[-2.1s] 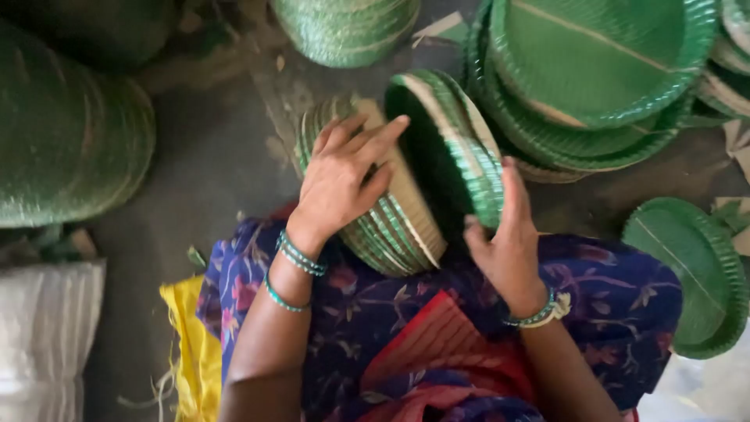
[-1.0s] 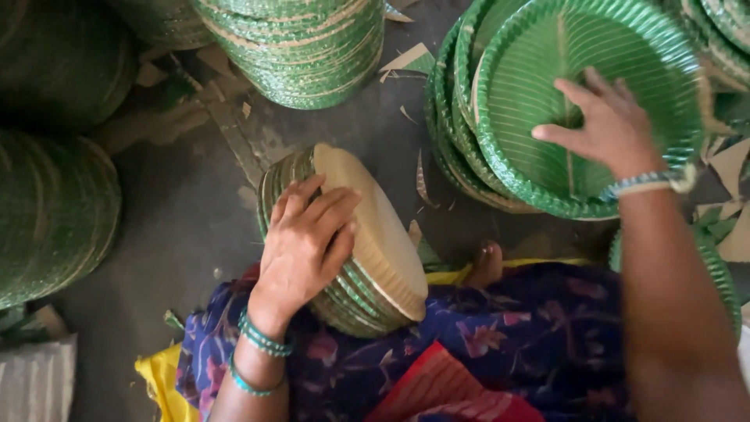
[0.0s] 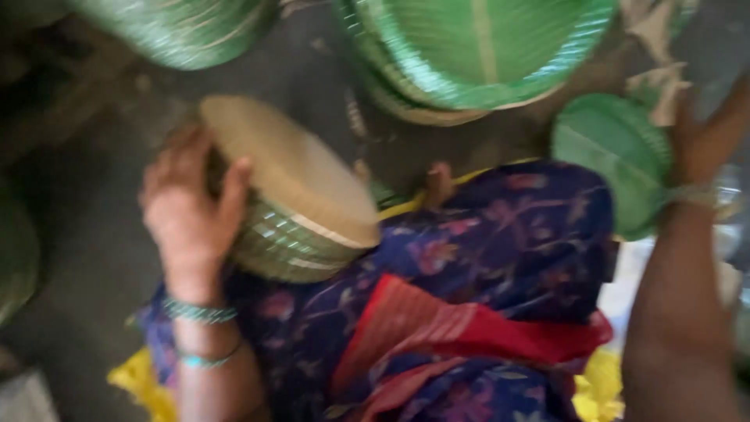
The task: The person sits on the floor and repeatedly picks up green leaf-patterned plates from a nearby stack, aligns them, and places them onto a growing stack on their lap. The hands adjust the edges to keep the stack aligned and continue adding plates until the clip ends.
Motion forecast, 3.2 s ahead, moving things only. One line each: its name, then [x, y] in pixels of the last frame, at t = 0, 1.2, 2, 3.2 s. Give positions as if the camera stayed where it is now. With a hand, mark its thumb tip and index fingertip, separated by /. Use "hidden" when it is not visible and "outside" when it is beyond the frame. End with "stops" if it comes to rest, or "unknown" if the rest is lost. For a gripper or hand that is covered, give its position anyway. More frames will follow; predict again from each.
bunch of green plates with brown backs: [287, 188] [262, 197] stops
single green leaf-patterned plate: [612, 158] [317, 152] [308, 158] [311, 160]
left hand: [245, 161]/[206, 137] [252, 159]/[234, 128] [267, 165]/[230, 129] [246, 178]/[200, 129]
right hand: [685, 104]/[744, 73] [370, 203]/[355, 179] [349, 248]/[351, 200] [341, 257]/[347, 197]

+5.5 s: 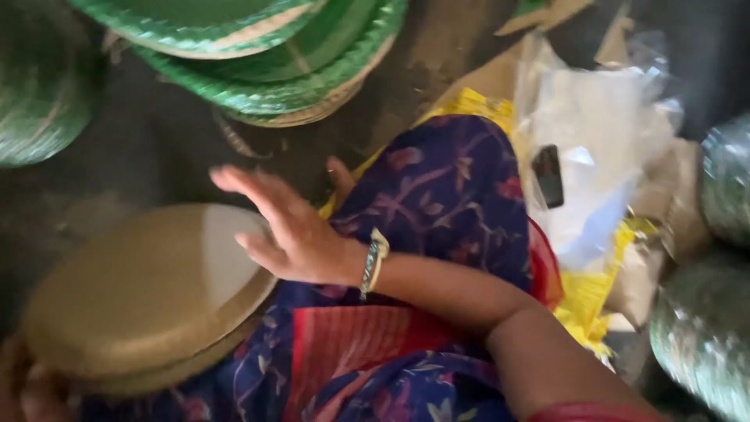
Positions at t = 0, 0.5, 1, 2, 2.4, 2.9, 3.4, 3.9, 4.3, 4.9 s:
bunch of green plates with brown backs: hidden [113, 301] [123, 266] [139, 280] [119, 293] [104, 302] [114, 292] [105, 289] [140, 260] [85, 275]
right hand: [236, 228]/[232, 164] [263, 240]/[255, 178] [510, 150]/[525, 121] unknown

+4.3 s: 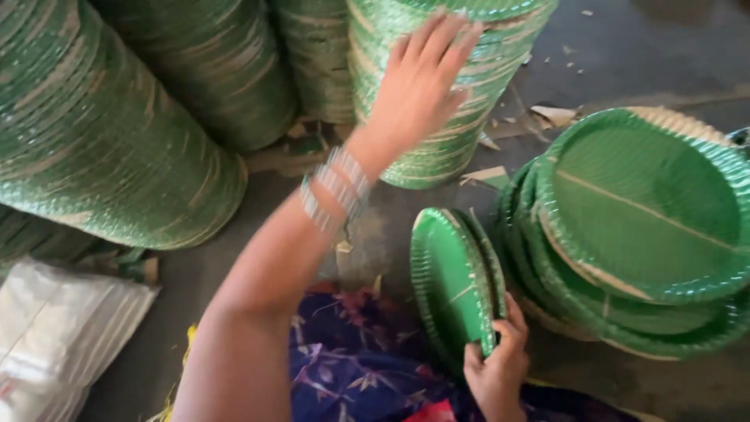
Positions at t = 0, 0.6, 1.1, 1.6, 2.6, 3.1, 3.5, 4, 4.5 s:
bunch of green plates with brown backs: [457, 287] [437, 264] [482, 284] [473, 251] [452, 287] [459, 296] [478, 302] [479, 301] [493, 295]
thick stack of green plates with brown backs: hidden hidden [431, 62] [426, 254] [375, 299] [365, 299] [372, 298] [375, 297] [386, 295]
right hand: [476, 339]/[497, 323] [449, 327]/[472, 310] [504, 335]/[532, 324] [477, 310]/[492, 302] [465, 361]/[489, 360] [500, 389]/[530, 362] [518, 359]/[520, 354] [466, 381]/[495, 360] [503, 350]/[517, 338]

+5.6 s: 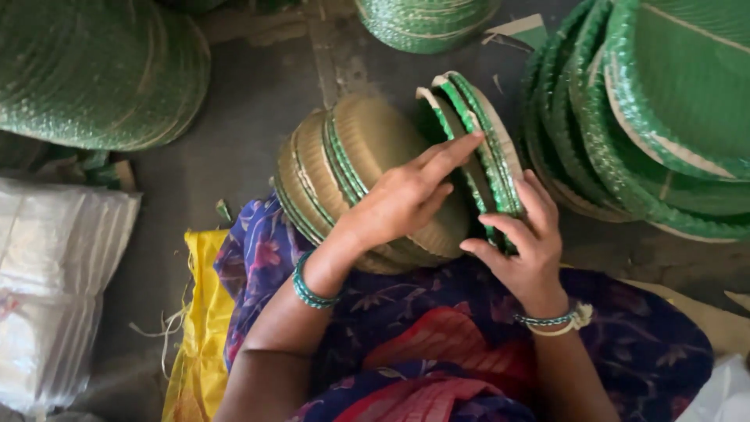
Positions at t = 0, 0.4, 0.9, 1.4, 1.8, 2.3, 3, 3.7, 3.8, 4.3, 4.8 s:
bunch of green plates with brown backs: [475, 162] [476, 145] [537, 132] [642, 108] stops
thick stack of green plates with brown backs: [369, 185] [369, 185] [373, 184] [375, 191] [395, 180] [401, 178] [378, 183] [362, 180] [359, 180] [358, 182] [368, 183]
small bunch of green leaf-patterned plates: hidden hidden hidden hidden hidden [496, 157] [481, 168] [474, 171] [474, 169] [469, 172] [469, 177]
left hand: [447, 191]/[476, 130] [448, 185]/[463, 118] [384, 156]/[372, 103] [353, 145]/[345, 113] [444, 162]/[435, 114] [461, 169]/[451, 108] [420, 177]/[430, 103] [447, 199]/[428, 114] [444, 201]/[421, 110] [453, 207]/[423, 106] [448, 203]/[451, 147]
right hand: [463, 241]/[485, 218] [499, 209]/[493, 186] unknown

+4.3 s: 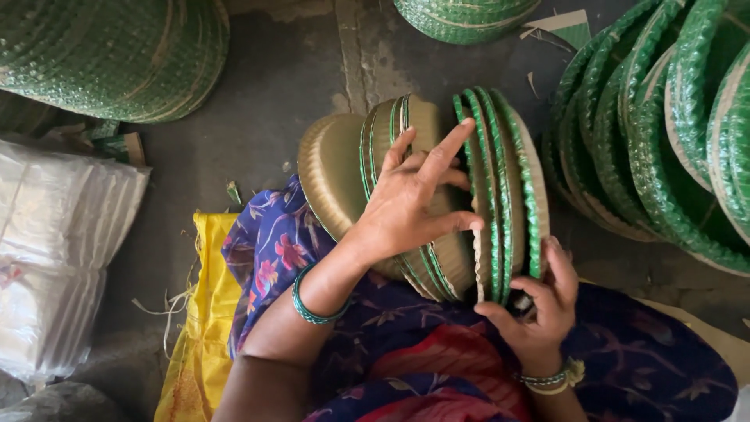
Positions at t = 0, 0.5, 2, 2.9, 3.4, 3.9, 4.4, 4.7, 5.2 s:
left hand: [481, 232]/[462, 121] [475, 225]/[486, 166] [481, 213]/[467, 147] [461, 212]/[455, 165] [472, 207]/[475, 193] [504, 221]/[476, 188] [499, 215]/[503, 186] [497, 212]/[488, 186] [514, 235]/[489, 193]
right hand: [478, 306]/[514, 280] [471, 302]/[511, 283] [508, 277]/[522, 271] [497, 283]/[526, 269] [502, 279]/[528, 261] [494, 287]/[519, 267] [521, 274]/[523, 264] [522, 273]/[523, 269] [509, 276]/[512, 269]

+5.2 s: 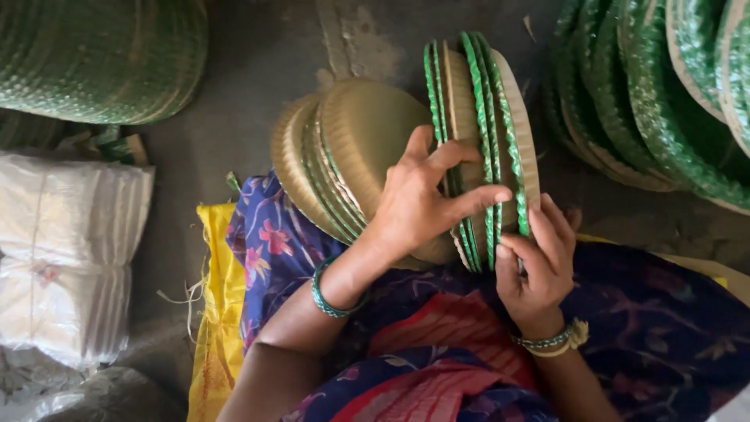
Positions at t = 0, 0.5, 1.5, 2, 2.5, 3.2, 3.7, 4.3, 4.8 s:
thick stack of green plates with brown backs: [357, 166] [357, 166] [357, 166] [357, 166] [357, 166] [357, 166] [357, 166] [357, 166] [382, 189]
small bunch of green leaf-patterned plates: [480, 150] [485, 149] [503, 148] [501, 147] [502, 148] [500, 158] [506, 159] [524, 156] outside
left hand: [501, 197]/[473, 155] [489, 187]/[476, 152] [477, 185]/[477, 100] [467, 195]/[462, 102] [465, 193]/[470, 157] [462, 184]/[480, 162] [466, 169]/[472, 153] [411, 161]/[402, 102] [288, 160]/[259, 128]
right hand: [502, 242]/[505, 234] [483, 251]/[506, 226] [489, 251]/[510, 230] [504, 242]/[522, 226] [506, 244]/[523, 229] [506, 251]/[522, 235] [510, 245]/[525, 230] [590, 225]/[651, 193] outside

